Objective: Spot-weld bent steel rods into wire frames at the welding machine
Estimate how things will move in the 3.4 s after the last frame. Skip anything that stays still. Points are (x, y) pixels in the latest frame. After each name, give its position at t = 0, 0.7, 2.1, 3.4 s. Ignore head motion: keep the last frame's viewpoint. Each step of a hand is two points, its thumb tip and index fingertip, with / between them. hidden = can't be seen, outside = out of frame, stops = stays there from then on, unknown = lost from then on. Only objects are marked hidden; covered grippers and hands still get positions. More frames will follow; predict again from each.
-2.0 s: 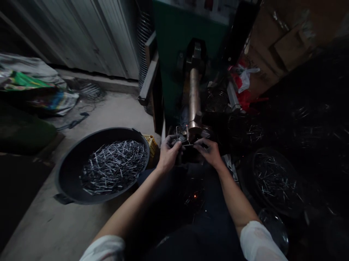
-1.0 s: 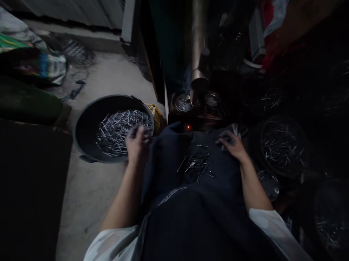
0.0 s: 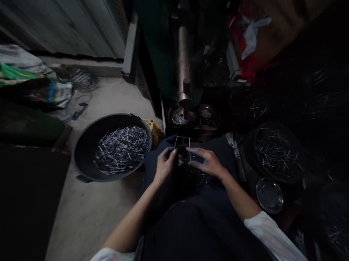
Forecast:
bent steel wire frame: (183, 146) (184, 138) (180, 131) (177, 113)
left hand: (178, 150)/(179, 152) (182, 143)/(181, 145) (179, 139)/(179, 140) (177, 113)/(176, 119)
right hand: (191, 164)/(187, 148) (190, 152)/(186, 139) (187, 147)/(184, 133) (188, 122)/(191, 124)

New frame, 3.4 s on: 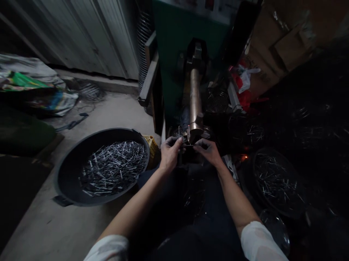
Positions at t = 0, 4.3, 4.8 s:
left hand: (184, 137)/(182, 142) (177, 196)/(175, 194) (168, 193)/(167, 196)
right hand: (194, 145)/(195, 147) (280, 243)/(281, 244) (278, 224)/(281, 223)

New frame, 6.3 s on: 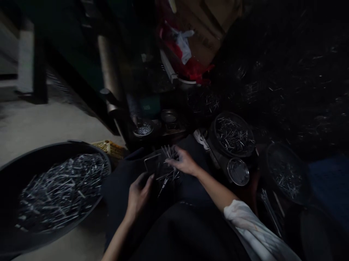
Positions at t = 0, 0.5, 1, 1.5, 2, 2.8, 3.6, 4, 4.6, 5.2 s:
bent steel wire frame: (153, 164) (147, 157) (141, 153) (141, 150) (135, 145) (133, 144) (130, 141) (124, 127) (115, 129) hidden
bunch of short steel rods: (170, 154) (164, 166) (160, 162) (160, 160) (155, 155) (153, 154) (150, 151) (150, 132) (160, 130) (171, 142)
left hand: (156, 175)/(156, 175) (147, 163)/(147, 156) (140, 161)/(139, 151) (140, 159)/(139, 150) (134, 154)/(133, 144) (130, 152)/(131, 142) (130, 150)/(131, 141) (123, 132)/(126, 125) (105, 135)/(107, 130) (137, 191)/(141, 189)
right hand: (165, 161)/(167, 155) (158, 171)/(150, 162) (152, 167)/(143, 158) (151, 165)/(143, 157) (146, 160)/(137, 152) (145, 159)/(135, 150) (142, 157)/(133, 149) (139, 134)/(142, 135) (151, 133)/(152, 130) (167, 147)/(171, 144)

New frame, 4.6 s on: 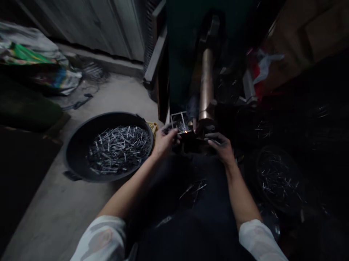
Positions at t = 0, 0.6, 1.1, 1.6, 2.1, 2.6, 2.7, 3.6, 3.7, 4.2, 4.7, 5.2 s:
bent steel wire frame: hidden (178, 174) (174, 166) (191, 152) (191, 144) (191, 141) (191, 140) (189, 122) (178, 123) hidden hidden hidden
bunch of short steel rods: (216, 141) (217, 155) (216, 169) (205, 173) (206, 165) (206, 161) (207, 161) (209, 136) (217, 141) (228, 156) (227, 156) (223, 159)
left hand: (176, 127)/(174, 122) (171, 185)/(173, 184) (173, 170)/(169, 170) (192, 157)/(186, 157) (191, 150)/(187, 149) (191, 146)/(187, 146) (191, 145)/(187, 144) (193, 123)/(186, 123) (174, 123)/(169, 125) (192, 183)/(191, 184) (181, 187)/(184, 187) (175, 183)/(177, 183)
right hand: (208, 141)/(208, 137) (212, 158)/(215, 157) (206, 169)/(205, 166) (197, 171)/(195, 161) (197, 164)/(194, 154) (197, 160)/(194, 151) (196, 159)/(194, 150) (201, 133)/(201, 132) (209, 140)/(209, 136) (222, 155)/(221, 152) (220, 155)/(219, 152) (216, 158)/(216, 158)

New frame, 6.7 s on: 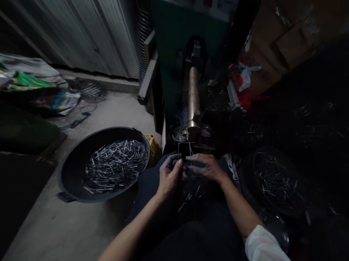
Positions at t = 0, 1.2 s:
bent steel wire frame: (184, 152) (183, 133)
bunch of short steel rods: (198, 166) (202, 145)
left hand: (183, 160)/(182, 157) (183, 137)/(180, 136)
right hand: (190, 169)/(185, 159) (195, 143)/(194, 143)

